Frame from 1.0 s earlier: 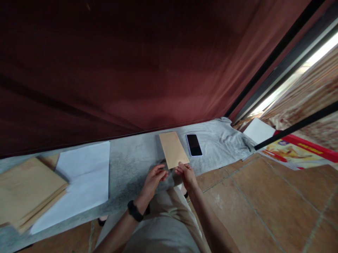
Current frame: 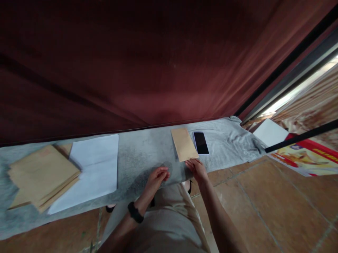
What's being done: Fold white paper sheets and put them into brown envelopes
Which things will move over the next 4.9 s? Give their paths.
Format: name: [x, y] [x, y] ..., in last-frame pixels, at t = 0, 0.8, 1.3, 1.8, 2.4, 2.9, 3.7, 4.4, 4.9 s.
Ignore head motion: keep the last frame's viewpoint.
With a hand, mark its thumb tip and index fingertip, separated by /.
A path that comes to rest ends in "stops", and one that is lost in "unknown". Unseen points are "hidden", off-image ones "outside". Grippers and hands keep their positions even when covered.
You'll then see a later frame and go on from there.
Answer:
brown envelope: [184, 144] [170, 148] stops
white paper sheet: [93, 169] [93, 169] [93, 169] [93, 169] [91, 168] [89, 168] [137, 157] [151, 157] [165, 168]
left hand: [168, 172]/[168, 171] [100, 177]/[99, 171] [71, 188]/[65, 182] [69, 189]/[73, 183] [66, 192]/[72, 186] [67, 192]/[72, 186] [89, 188]/[93, 182] [119, 175]/[118, 170] [123, 159]/[127, 152]
right hand: [189, 159]/[192, 160] [181, 168]/[178, 161] [161, 175]/[157, 168] [109, 197]/[105, 189] [115, 189]/[114, 191] [113, 187]/[113, 191] [163, 169]/[163, 169] [172, 161]/[172, 149] [184, 159]/[179, 146]

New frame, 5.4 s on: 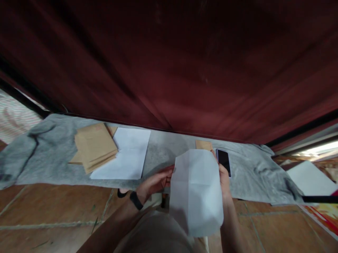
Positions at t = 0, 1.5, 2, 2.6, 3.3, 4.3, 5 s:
white paper sheet: [196, 190] [169, 161] [168, 162] [167, 161] [168, 161] [167, 162] [166, 155]
left hand: [172, 169]/[178, 169] [166, 164]/[168, 153] [167, 163]/[166, 154] [158, 165]/[149, 155] [158, 167]/[154, 156] [162, 147]/[163, 147] unknown

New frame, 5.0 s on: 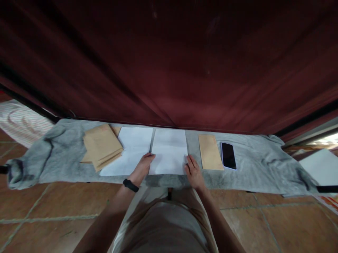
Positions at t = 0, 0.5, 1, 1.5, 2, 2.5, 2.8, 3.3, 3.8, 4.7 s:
white paper sheet: [169, 150] [171, 154] [171, 156] [171, 158] [171, 155] [172, 152] [172, 151] [172, 149] stops
right hand: [186, 167]/[187, 156] [186, 180]/[179, 171] [189, 183]/[180, 176] [190, 185]/[182, 180] [189, 166]/[189, 171] [188, 158]/[188, 162] [188, 157]/[189, 160] [187, 152]/[189, 155] [187, 147]/[189, 151] [186, 143]/[188, 147]

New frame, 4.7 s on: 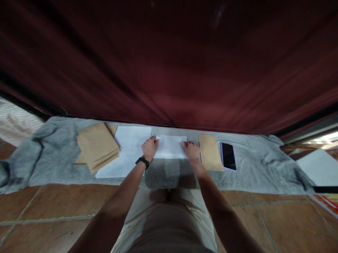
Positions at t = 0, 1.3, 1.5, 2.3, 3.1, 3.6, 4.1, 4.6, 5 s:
left hand: [157, 140]/[155, 142] [158, 140]/[155, 139] [158, 140]/[155, 139] [168, 154]/[167, 147] [165, 156]/[166, 147] [168, 155]/[167, 146] [174, 146]/[171, 138] [164, 152]/[160, 144] [164, 154]/[161, 145]
right hand: [185, 143]/[188, 147] [182, 146]/[184, 142] [175, 150]/[175, 143] [174, 151]/[176, 144] [165, 149]/[166, 142] [179, 149]/[181, 142] [179, 149]/[181, 141] [179, 150]/[181, 142] [177, 150]/[178, 142]

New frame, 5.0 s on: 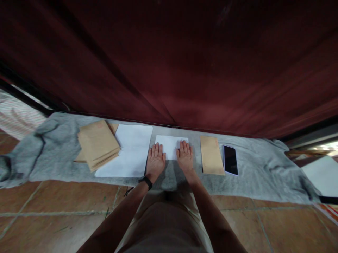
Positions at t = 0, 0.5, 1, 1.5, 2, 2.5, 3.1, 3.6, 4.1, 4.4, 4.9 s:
left hand: [164, 155]/[161, 145] [164, 155]/[162, 145] [167, 155]/[165, 146] [173, 150]/[171, 141] [167, 152]/[163, 143] [169, 148]/[171, 139] [165, 146]/[163, 137] [161, 150]/[160, 142] [160, 150]/[158, 144] [159, 151]/[158, 143] [161, 148]/[159, 142]
right hand: [177, 151]/[180, 143] [176, 155]/[177, 147] [182, 157]/[185, 149] [183, 157]/[185, 148] [183, 156]/[184, 148] [171, 147]/[171, 141] [177, 147]/[178, 140] [184, 150]/[186, 143] [175, 156]/[175, 149] [182, 156]/[183, 148] [175, 161]/[176, 151]

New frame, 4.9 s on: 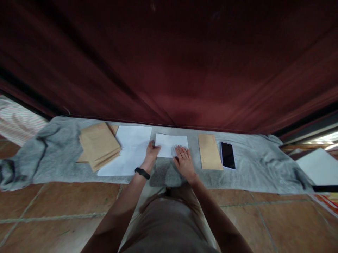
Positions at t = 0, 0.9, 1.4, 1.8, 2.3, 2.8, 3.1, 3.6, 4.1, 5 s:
white paper sheet: [172, 145] [174, 142] [181, 142] [175, 151] stops
left hand: [161, 147]/[158, 141] [161, 140]/[163, 143] [168, 148]/[167, 145] [161, 153]/[161, 142] [176, 157]/[176, 151] [178, 155]/[179, 148] [177, 157]/[178, 148] [174, 158]/[176, 149] [175, 158]/[176, 149] [170, 162]/[173, 156]
right hand: [174, 159]/[175, 149] [177, 153]/[176, 146] [188, 150]/[181, 148] [180, 165]/[174, 167] [178, 163]/[174, 155] [178, 165]/[175, 157] [183, 162]/[178, 157] [175, 153]/[173, 147] [176, 152]/[174, 146] [175, 157]/[172, 151]

